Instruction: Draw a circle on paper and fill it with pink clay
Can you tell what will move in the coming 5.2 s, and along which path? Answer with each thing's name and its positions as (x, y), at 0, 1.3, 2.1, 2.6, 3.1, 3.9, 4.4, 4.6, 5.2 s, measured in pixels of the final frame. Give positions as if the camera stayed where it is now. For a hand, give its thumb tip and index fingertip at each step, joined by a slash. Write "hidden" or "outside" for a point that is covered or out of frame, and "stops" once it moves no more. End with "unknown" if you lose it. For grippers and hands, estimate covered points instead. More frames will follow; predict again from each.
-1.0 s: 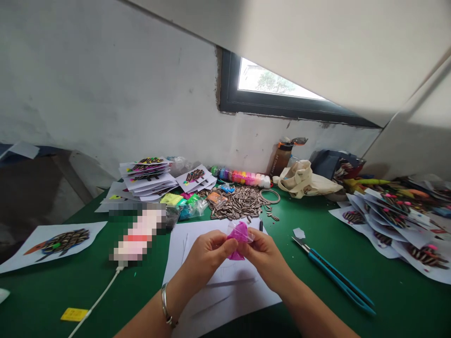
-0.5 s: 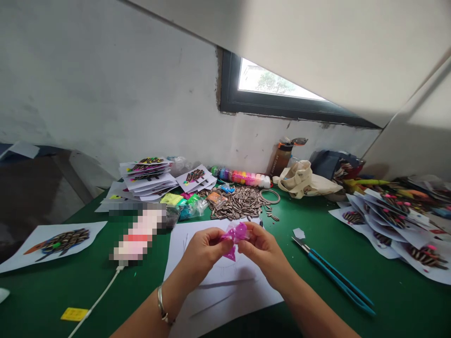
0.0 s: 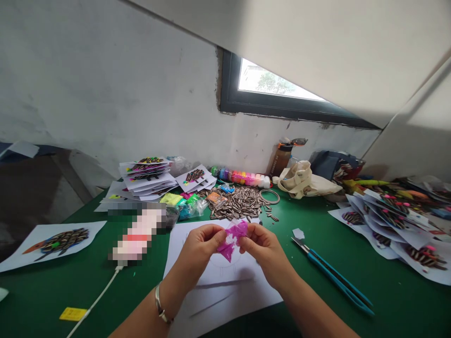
clear plastic bag of pink clay: (233, 238) (231, 243) (230, 246) (228, 246) (226, 249) (231, 242) (229, 243) (228, 248) (229, 252)
left hand: (230, 231)/(229, 238) (232, 231)/(232, 243) (231, 234)/(230, 247) (230, 231)/(228, 245) (229, 227)/(228, 247) (232, 231)/(233, 240) (230, 230)/(231, 238) (233, 234)/(232, 242) (230, 230)/(233, 251)
right hand: (239, 238)/(239, 237) (240, 242)/(239, 230) (235, 247)/(237, 245) (232, 250)/(232, 241) (233, 246)/(229, 240) (241, 239)/(239, 233) (243, 234)/(240, 235) (235, 245)/(230, 237) (231, 252)/(230, 252)

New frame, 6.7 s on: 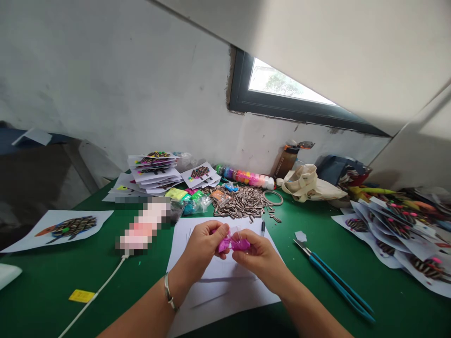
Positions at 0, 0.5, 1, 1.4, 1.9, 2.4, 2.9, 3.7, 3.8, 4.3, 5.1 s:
clear plastic bag of pink clay: (231, 242) (231, 243) (230, 244) (219, 231) (212, 224) (206, 212) (208, 212) (205, 210) (205, 210) (206, 211) (227, 227)
piece of pink clay: (241, 245) (243, 246) (248, 249) (255, 227) (259, 235) hidden hidden (254, 225) (255, 224) (259, 228) (259, 229)
left hand: (233, 224)/(230, 238) (235, 226)/(231, 238) (235, 228)/(232, 241) (221, 215)/(218, 225) (214, 210)/(210, 218) (206, 207)/(202, 202) (210, 211)/(205, 202) (208, 212)/(202, 201) (208, 212)/(202, 202) (210, 212)/(205, 202) (228, 227)/(228, 218)
right hand: (233, 253)/(230, 246) (233, 250)/(228, 246) (240, 261)/(243, 257) (253, 228)/(251, 226) (255, 223)/(252, 222) (264, 215)/(258, 220) (271, 211)/(258, 219) (257, 220)/(252, 222) (257, 221)/(253, 218) (260, 217)/(251, 227) (249, 230)/(247, 223)

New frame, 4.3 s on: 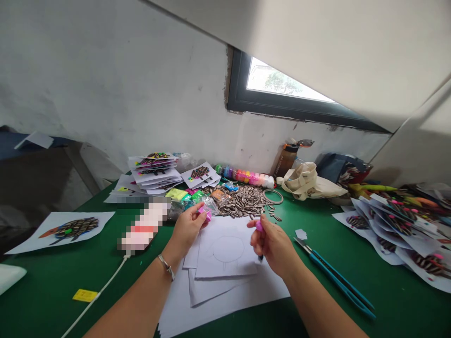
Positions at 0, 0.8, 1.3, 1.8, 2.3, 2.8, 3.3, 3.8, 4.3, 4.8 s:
clear plastic bag of pink clay: (206, 210) (227, 226) (233, 232) (236, 235) (235, 235) (240, 231) (238, 227) (232, 224) (235, 229) (233, 235)
left hand: (210, 212)/(205, 202) (228, 226)/(227, 217) (232, 232)/(234, 222) (231, 233)/(236, 225) (232, 229)/(234, 221) (243, 241)/(241, 243) (233, 235)/(235, 242) (235, 234)/(234, 243) (234, 239)/(233, 248) (232, 221)/(231, 236)
right hand: (260, 216)/(250, 226) (248, 228)/(246, 222) (247, 230)/(245, 233) (252, 233)/(257, 237) (253, 231)/(256, 237) (240, 238)/(239, 244) (245, 232)/(246, 240) (240, 248)/(234, 237) (239, 244)/(236, 251) (236, 249)/(227, 241)

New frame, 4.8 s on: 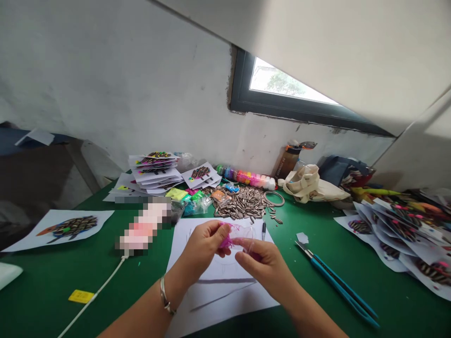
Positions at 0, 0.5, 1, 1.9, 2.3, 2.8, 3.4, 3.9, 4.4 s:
clear plastic bag of pink clay: (233, 238) (234, 237) (239, 242) (238, 231) (236, 229) (230, 223) (204, 206) (204, 203) (203, 207)
piece of pink clay: hidden hidden hidden hidden (244, 238) (264, 234) (262, 237) (260, 232) (259, 231)
left hand: (233, 223)/(231, 239) (232, 227)/(229, 244) (235, 230)/(230, 250) (243, 233)/(240, 243) (239, 230)/(235, 240) (232, 224)/(228, 232) (211, 209)/(203, 204) (209, 211)/(198, 199) (204, 213)/(198, 199)
right hand: (236, 253)/(227, 243) (229, 257)/(223, 232) (226, 255)/(229, 263) (234, 245)/(234, 255) (235, 240)/(243, 247) (265, 216)/(263, 230) (258, 221)/(254, 220) stops

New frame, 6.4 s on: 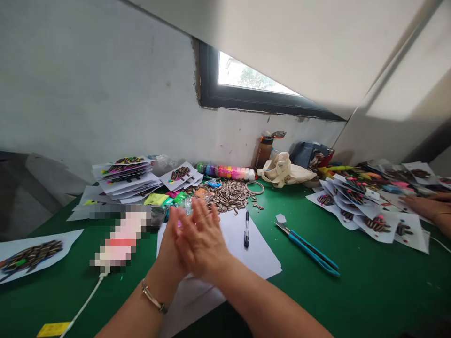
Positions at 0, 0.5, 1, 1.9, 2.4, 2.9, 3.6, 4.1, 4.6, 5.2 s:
piece of pink clay: (179, 224) hidden hidden (203, 220) (211, 226) (214, 233) (215, 230) (215, 229) (215, 228) (217, 235)
right hand: (177, 241)/(182, 207) (137, 319)/(145, 244) (152, 275)/(165, 222) (205, 226)/(199, 219) (211, 228)/(209, 223) (213, 229)/(208, 231) (217, 224)/(218, 234) (217, 224)/(220, 237) (214, 227)/(218, 238) (217, 225)/(222, 238)

